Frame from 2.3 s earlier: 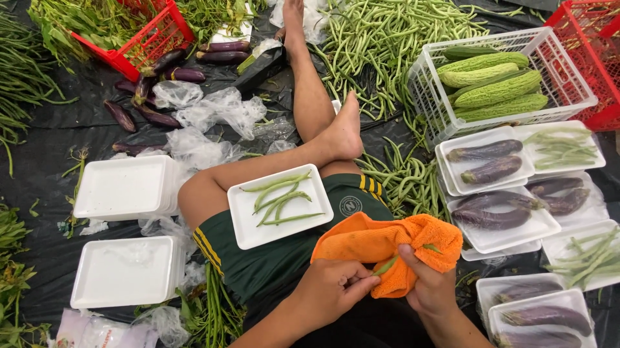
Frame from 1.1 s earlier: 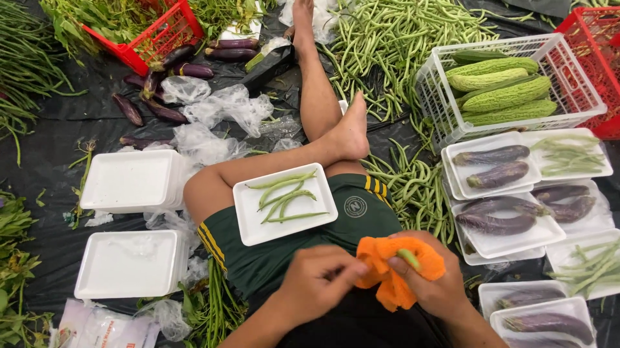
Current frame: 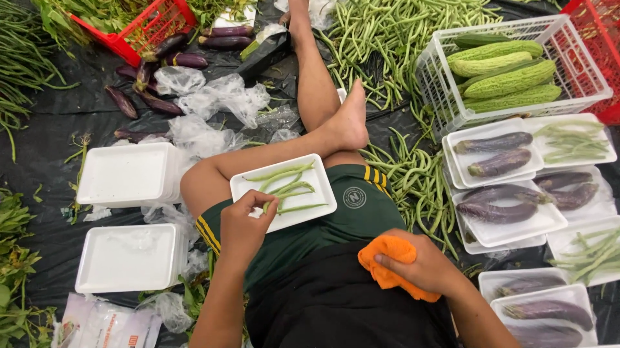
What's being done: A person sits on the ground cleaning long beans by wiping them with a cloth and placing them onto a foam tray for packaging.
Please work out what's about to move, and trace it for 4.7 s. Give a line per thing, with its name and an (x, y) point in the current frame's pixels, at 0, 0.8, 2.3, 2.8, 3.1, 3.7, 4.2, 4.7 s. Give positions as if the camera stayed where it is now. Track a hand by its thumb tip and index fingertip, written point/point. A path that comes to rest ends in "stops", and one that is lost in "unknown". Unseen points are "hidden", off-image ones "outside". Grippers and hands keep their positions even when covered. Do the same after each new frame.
orange cloth: (392, 261) (389, 258) (386, 248) (386, 243) (389, 236) (392, 234) (380, 232) (371, 231)
short green bean: (276, 199) (288, 195) (281, 198) stops
curved green bean: hidden hidden hidden hidden (405, 172) (411, 177) (352, 199) (355, 196)
left hand: (275, 205)/(270, 202) (302, 219)/(294, 185) (371, 260)/(363, 218) (364, 253)/(363, 219) (363, 252)/(366, 228) (370, 230)/(352, 194) (340, 208)/(334, 185) (331, 206)/(329, 206)
right hand: (380, 260)/(378, 251) (372, 251)/(369, 241) (396, 163)/(400, 163) (393, 182)/(400, 176) (419, 184)/(419, 176) (453, 210)/(448, 198) (384, 246)/(391, 194) (364, 255)/(366, 202)

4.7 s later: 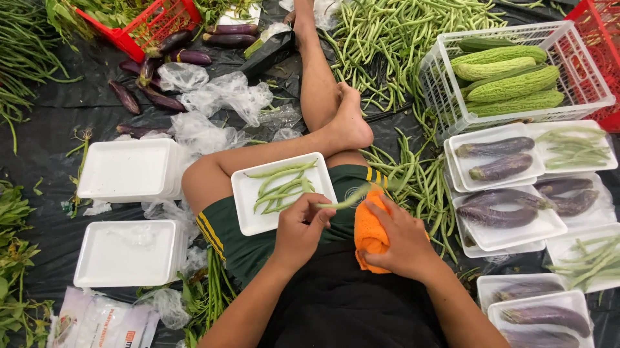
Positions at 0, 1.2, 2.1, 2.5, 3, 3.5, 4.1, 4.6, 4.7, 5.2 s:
orange cloth: (372, 232) (423, 253) (399, 253) (425, 251) (457, 237) (396, 251) (404, 267) (394, 265) (394, 264) (401, 260)
curved green bean: (356, 196) (414, 234) (406, 214) (422, 228) (396, 229) (403, 215) (382, 259) (362, 250) (360, 247) (344, 243)
left hand: (333, 206)/(331, 206) (385, 251)/(380, 249) (374, 257)/(376, 251) (385, 262)/(382, 255) (368, 256)/(362, 249) (373, 265)/(376, 259) (368, 271)/(375, 246) (361, 259)/(358, 253) (354, 254)/(352, 246) (329, 232)/(318, 209)
right hand: (365, 256)/(367, 203) (432, 233)/(439, 205) (394, 243)/(397, 229) (436, 228)/(432, 220) (476, 212)/(465, 204) (409, 246)/(398, 234) (381, 266)/(387, 248) (377, 274)/(377, 239) (378, 274)/(380, 236) (387, 263)/(383, 235)

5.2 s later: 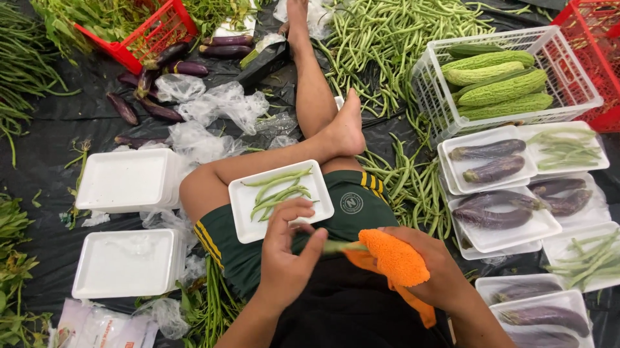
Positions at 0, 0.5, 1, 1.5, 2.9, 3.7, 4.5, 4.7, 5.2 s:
orange cloth: (395, 263) (397, 267) (401, 271) (432, 262) (433, 235) (381, 254) (421, 252) (383, 254) (364, 274)
curved green bean: (339, 247) (364, 258) (355, 255) (339, 218) (322, 182) (244, 182) (296, 192) stops
left hand: (323, 236)/(312, 214) (369, 268)/(364, 252) (357, 259)/(351, 252) (307, 232)/(298, 223) (303, 201)/(296, 193) (266, 185)/(250, 178) (303, 201)/(295, 184) (352, 266)/(346, 204) (340, 264)/(335, 242)
right hand: (382, 267)/(377, 238) (381, 271)/(379, 247) (388, 283)/(386, 243) (419, 266)/(429, 225) (442, 208)/(423, 179) (365, 259)/(375, 218) (431, 246)/(426, 226) (386, 243)/(381, 199) (397, 189)/(396, 178)

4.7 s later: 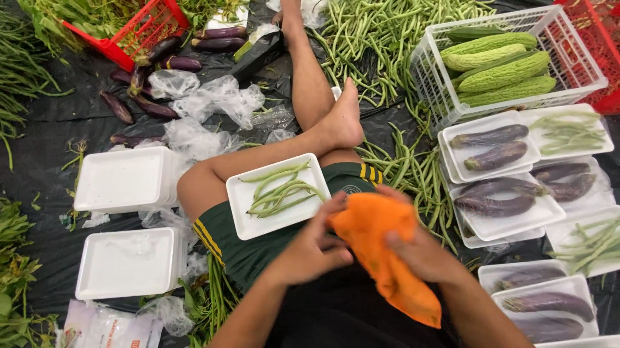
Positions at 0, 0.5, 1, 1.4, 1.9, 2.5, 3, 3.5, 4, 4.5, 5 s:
orange cloth: (383, 246) (364, 266) (360, 263) (362, 263) (358, 251) (371, 263) (369, 270) (358, 256) (398, 239) (372, 251) (364, 250)
long straight green bean: hidden hidden (405, 176) (430, 177) (463, 181) (383, 233) (369, 231) (349, 193) (311, 175) (336, 183) (323, 186)
left hand: (350, 260)/(343, 196) (339, 257)/(335, 235) (336, 249)/(338, 225) (339, 248)/(343, 229) (334, 231)/(330, 204) (359, 247)/(381, 232) (369, 245)/(363, 257) (341, 221)/(357, 231) (312, 215)/(325, 224) (336, 229)/(359, 223) (334, 242)/(353, 221)
right hand: (385, 235)/(380, 190) (397, 179)/(396, 167) (400, 178)/(402, 172) (422, 184)/(452, 168) (465, 186)/(466, 169) (400, 231)/(390, 221) (380, 238)/(363, 230) (341, 281)/(348, 222) (399, 247)/(408, 205) (359, 286)/(391, 255) (379, 254)/(378, 250)

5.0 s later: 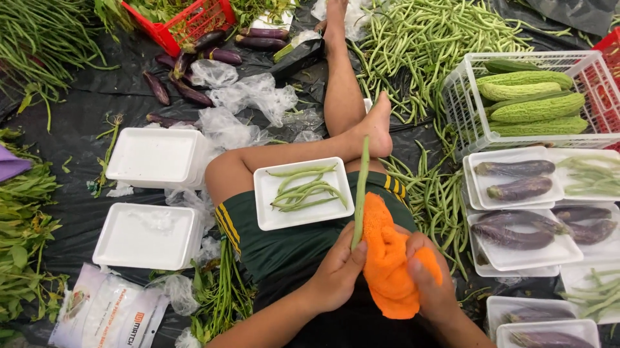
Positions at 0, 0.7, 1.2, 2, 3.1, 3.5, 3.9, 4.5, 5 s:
orange cloth: (392, 259) (394, 264) (397, 253) (406, 252) (394, 228) (394, 247) (388, 246) (383, 253) (386, 238)
long straight green bean: (361, 191) (368, 203) (368, 196) (339, 176) (325, 160) (346, 219) (322, 155) (356, 166) (359, 176)
left hand: (366, 246)/(385, 229) (381, 266)/(383, 230) (384, 248)/(382, 217) (367, 221)/(346, 233) (381, 232)/(338, 229) (355, 236)/(357, 227) (343, 207)/(319, 228) (368, 212)/(345, 232) (378, 219)/(360, 237)
right hand: (409, 264)/(405, 261) (410, 252)/(401, 240) (413, 244)/(406, 221) (408, 269)/(426, 251) (409, 249)/(410, 211) (409, 291)/(394, 223) (391, 272)/(381, 226) (391, 251)/(410, 222) (376, 260)/(374, 215)

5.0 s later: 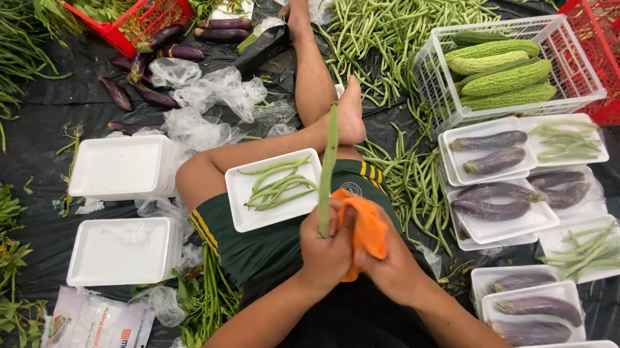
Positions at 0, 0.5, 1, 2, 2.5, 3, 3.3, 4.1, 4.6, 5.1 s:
orange cloth: (361, 230) (375, 230) (377, 257) (362, 232) (397, 220) (397, 208) (370, 231) (387, 206) (367, 225) (359, 228)
long straight green bean: (328, 169) (343, 151) (343, 156) (326, 161) (326, 151) (316, 157) (323, 163) (359, 171) (337, 170) (351, 166)
left hand: (352, 212)/(335, 232) (364, 202)/(355, 211) (365, 199)/(342, 221) (350, 193)/(324, 227) (344, 212)/(312, 224) (357, 197)/(320, 220) (346, 212)/(324, 232) (367, 214)/(326, 234) (344, 204)/(321, 226) (347, 193)/(341, 219)
right hand: (352, 254)/(349, 207) (421, 203)/(396, 200) (413, 207)/(419, 239) (409, 198)/(408, 188) (426, 199)/(432, 191) (399, 206)/(421, 195) (370, 237)/(364, 232) (389, 197)/(393, 196) (352, 238)/(343, 211) (340, 237)/(340, 215)

